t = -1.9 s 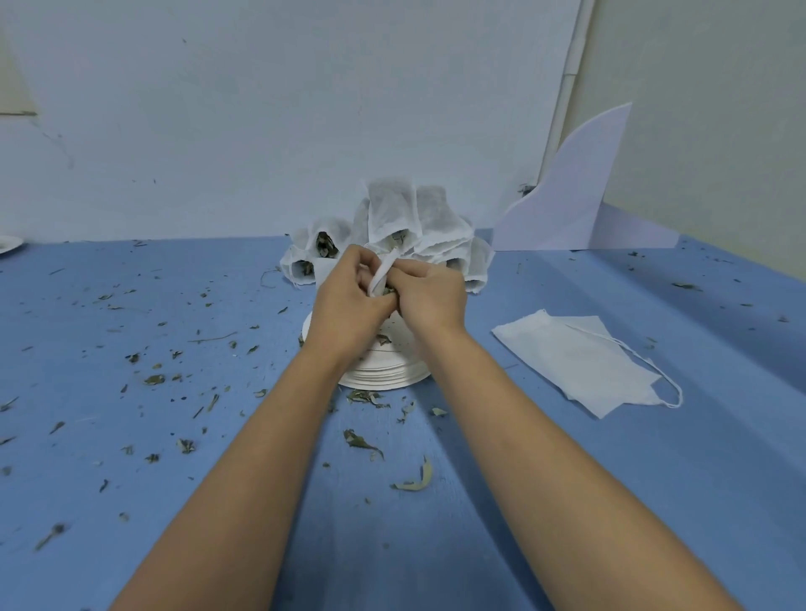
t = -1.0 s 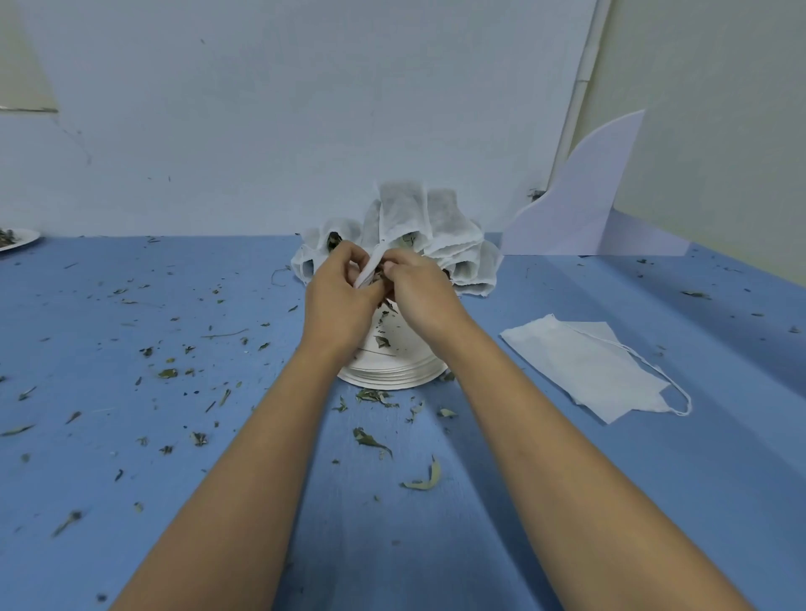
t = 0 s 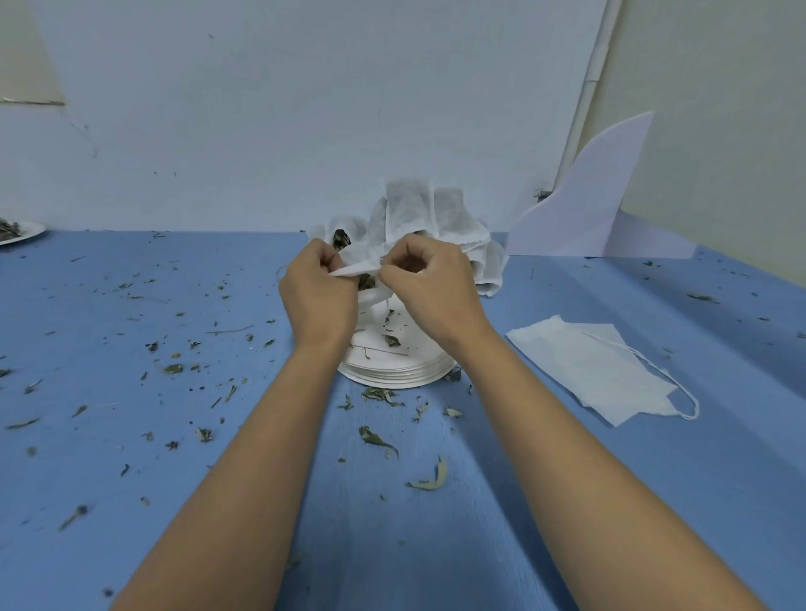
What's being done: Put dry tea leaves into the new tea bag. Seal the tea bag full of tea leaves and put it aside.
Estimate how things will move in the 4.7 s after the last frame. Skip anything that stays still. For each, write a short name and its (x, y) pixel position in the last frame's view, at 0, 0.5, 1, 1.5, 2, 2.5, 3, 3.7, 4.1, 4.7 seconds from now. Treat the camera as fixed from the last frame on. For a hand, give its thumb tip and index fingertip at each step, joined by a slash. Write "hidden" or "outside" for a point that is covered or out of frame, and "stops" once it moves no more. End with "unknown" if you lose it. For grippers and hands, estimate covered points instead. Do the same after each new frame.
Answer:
white tea bag: (361, 271) (345, 271) (344, 264) (345, 258) (353, 259) (376, 259) (387, 265) (364, 263) (383, 257) (341, 173)
left hand: (344, 270)/(337, 273) (331, 261)/(316, 272) (333, 253)/(315, 270) (330, 260)/(316, 266) (336, 263)/(325, 261) (372, 270)/(371, 259) (371, 280)/(371, 269) (320, 282)/(326, 260) (367, 277)/(356, 272) (306, 199)/(319, 164)
right hand: (382, 275)/(384, 277) (384, 279)/(378, 293) (386, 351)/(394, 347) (357, 321)/(351, 328) (359, 326)/(350, 329) (389, 268)/(384, 278) (397, 264)/(396, 253) (390, 268)/(386, 257) (400, 260)/(408, 259) (376, 180)/(354, 152)

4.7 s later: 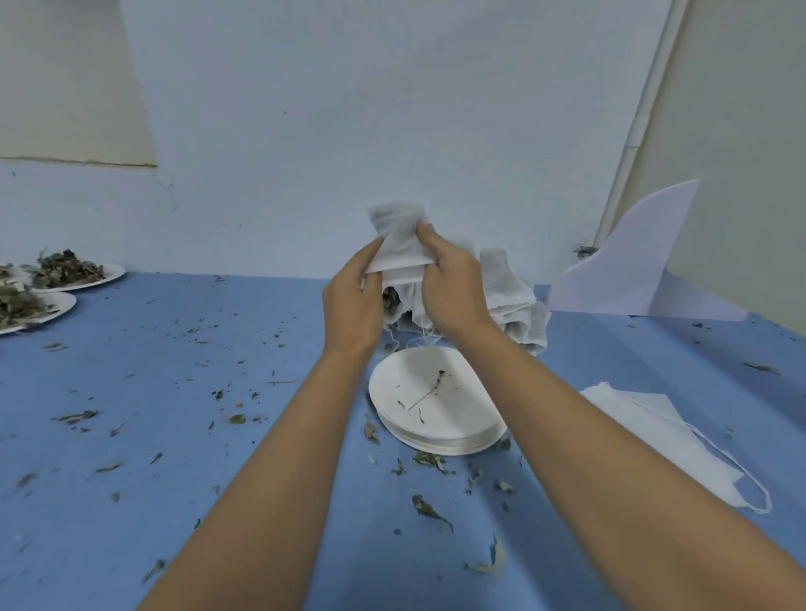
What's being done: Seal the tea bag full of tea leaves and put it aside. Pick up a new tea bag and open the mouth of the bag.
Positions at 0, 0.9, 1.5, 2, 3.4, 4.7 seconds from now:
white tea bag: (401, 243) (410, 267) stops
white tea bag: (667, 437) (667, 437) (662, 438) (584, 334) (426, 337) (442, 333)
left hand: (370, 267)/(382, 236) (392, 284)/(392, 254) (565, 394)/(557, 385) (535, 314)/(542, 310) (408, 342)/(403, 331) (426, 336)/(413, 339)
right hand: (434, 251)/(414, 224) (436, 269)/(439, 245) (611, 367)/(581, 377) (581, 310)/(585, 294) (429, 329)/(434, 333) (449, 321)/(455, 323)

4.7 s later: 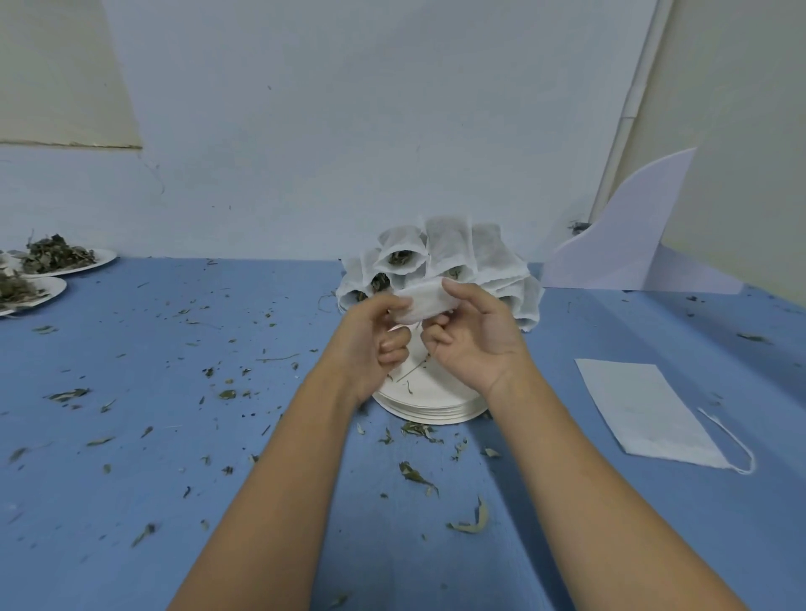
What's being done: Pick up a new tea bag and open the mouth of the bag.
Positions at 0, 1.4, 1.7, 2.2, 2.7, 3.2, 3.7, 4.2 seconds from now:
white tea bag: (424, 301) (159, 268) (158, 266) (187, 270) (300, 271) (308, 273) (307, 281) (477, 263)
white paper plate: hidden outside outside (14, 295) (222, 321) (267, 334) (263, 334) (413, 326)
clump of dry tea leaves: hidden outside outside (6, 286) (215, 309) (262, 325) (256, 323) (407, 315)
left hand: (413, 308)/(399, 311) (58, 295)/(61, 294) (72, 304)/(65, 298) (90, 312)/(85, 318) (293, 338)/(283, 344) (191, 292)/(210, 297) (197, 298)/(215, 314) (344, 288)/(355, 299)
right hand: (434, 292)/(441, 294) (206, 280)/(195, 267) (206, 275)/(191, 263) (234, 277)/(215, 269) (333, 281)/(320, 264) (337, 286)/(328, 282) (333, 309)/(328, 305) (490, 290)/(476, 295)

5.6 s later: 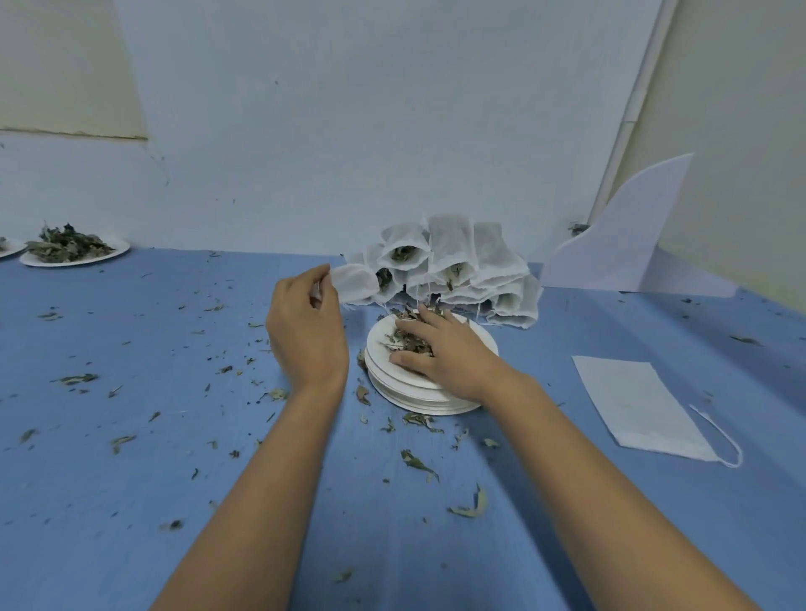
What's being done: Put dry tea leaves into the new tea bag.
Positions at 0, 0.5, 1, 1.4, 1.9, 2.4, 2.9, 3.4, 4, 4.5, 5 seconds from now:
white tea bag: (353, 282) (308, 263) (361, 276) (387, 290) (382, 299) (387, 283) (400, 280) (361, 289) (353, 284) (378, 270) (415, 270)
clump of dry tea leaves: (413, 336) (415, 330) (416, 326) (453, 294) (427, 293) (422, 329) (453, 333) (421, 324) (411, 322) (418, 324) (429, 315)
left hand: (321, 274)/(321, 263) (272, 262)/(272, 252) (335, 274)/(332, 264) (369, 291)/(369, 287) (380, 291)/(383, 294) (402, 297)/(406, 296) (455, 336)/(449, 313) (414, 323)/(401, 317) (401, 318)/(386, 310) (414, 306)/(410, 303) (439, 323)/(424, 291)
right hand: (391, 354)/(394, 317) (400, 345)/(404, 299) (430, 310)/(426, 292) (458, 267)/(464, 252) (424, 271)/(428, 252) (421, 313)/(413, 305) (452, 309)/(441, 307) (429, 296)/(408, 292) (403, 302)/(399, 304) (415, 304)/(430, 289) (428, 291)/(434, 290)

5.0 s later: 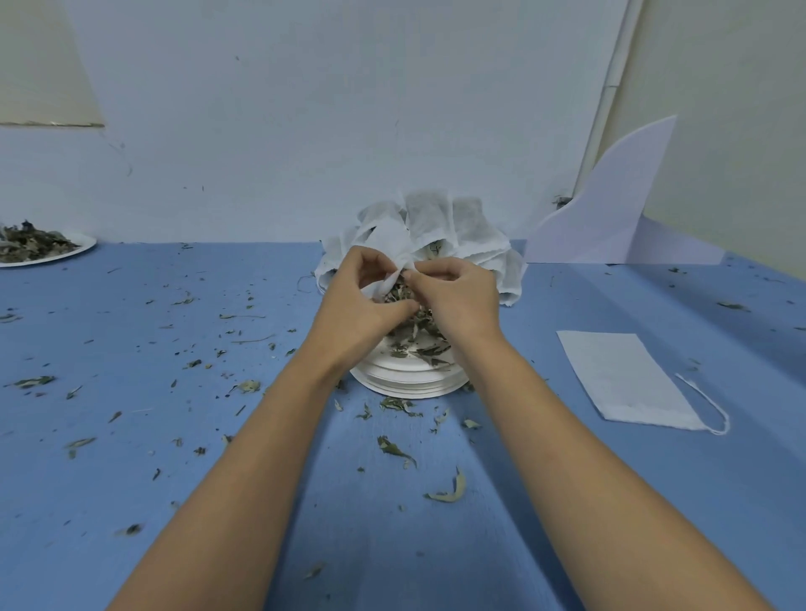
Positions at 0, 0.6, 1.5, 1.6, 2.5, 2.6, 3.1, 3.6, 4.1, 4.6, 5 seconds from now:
white tea bag: (385, 248) (376, 260) (350, 263) (354, 265) (347, 259) (354, 262) (343, 258) (319, 241) (342, 270) (374, 284) (385, 280)
clump of dry tea leaves: (403, 295) (392, 295) (349, 286) (361, 286) (359, 274) (359, 272) (340, 254) (318, 237) (336, 274) hidden hidden
clump of dry tea leaves: (413, 329) (413, 329) (413, 329) (413, 329) (413, 329) (413, 329) (393, 318) (390, 320) (411, 257) (398, 284) (406, 295)
left hand: (413, 303)/(395, 269) (407, 297)/(389, 286) (339, 295)/(334, 270) (357, 287)/(346, 266) (348, 268)/(331, 262) (350, 258)/(333, 259) (322, 253)/(328, 248) (291, 232)/(293, 225) (318, 259)/(311, 253) (367, 266)/(373, 259) (388, 259)/(395, 268)
right hand: (401, 270)/(407, 268) (399, 280)/(402, 279) (369, 288)/(373, 294) (386, 276)/(385, 280) (370, 277)/(376, 260) (383, 300)/(394, 248) (403, 335)/(395, 309) (427, 319)/(410, 312) (418, 285)/(420, 265) (413, 302)/(412, 285) (425, 301)/(413, 287)

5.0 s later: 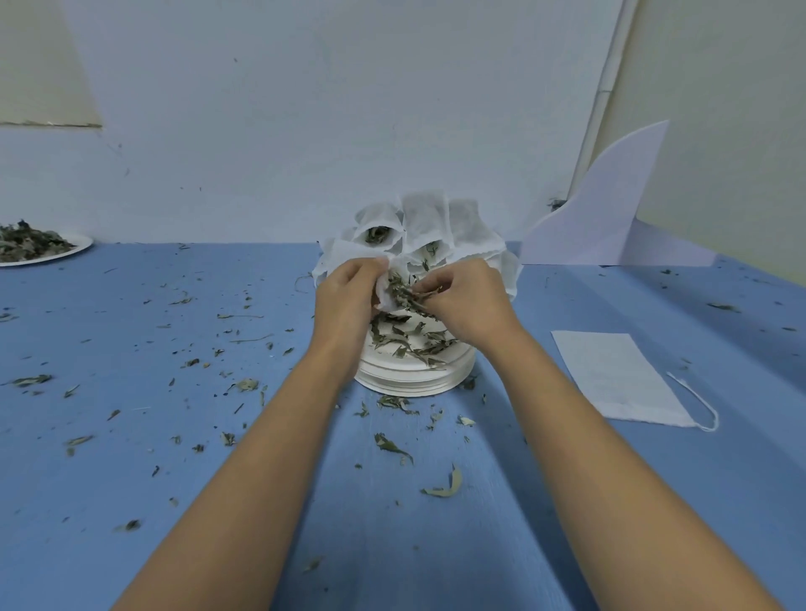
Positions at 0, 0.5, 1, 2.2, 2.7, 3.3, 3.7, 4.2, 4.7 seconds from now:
white tea bag: (383, 280) (353, 257) (368, 248) (352, 253) (368, 247) (347, 270) (392, 264) (372, 264) (359, 262)
clump of dry tea leaves: (403, 294) (397, 302) (416, 301) (387, 291) (386, 290) (390, 284) (393, 281) (378, 293) hidden
left hand: (385, 259)/(393, 268) (388, 276)/(384, 267) (434, 312)/(422, 269) (404, 297)/(384, 280) (409, 295)/(387, 280) (337, 285)/(337, 268) (389, 292)/(387, 255) (393, 283)/(365, 272) (367, 277)/(354, 269)
right hand: (422, 301)/(410, 287) (397, 295)/(394, 282) (415, 289)/(410, 271) (404, 286)/(399, 278) (409, 278)/(404, 268) (380, 293)/(376, 296) (416, 281)/(412, 276) (403, 277)/(397, 273) (385, 270)/(380, 272)

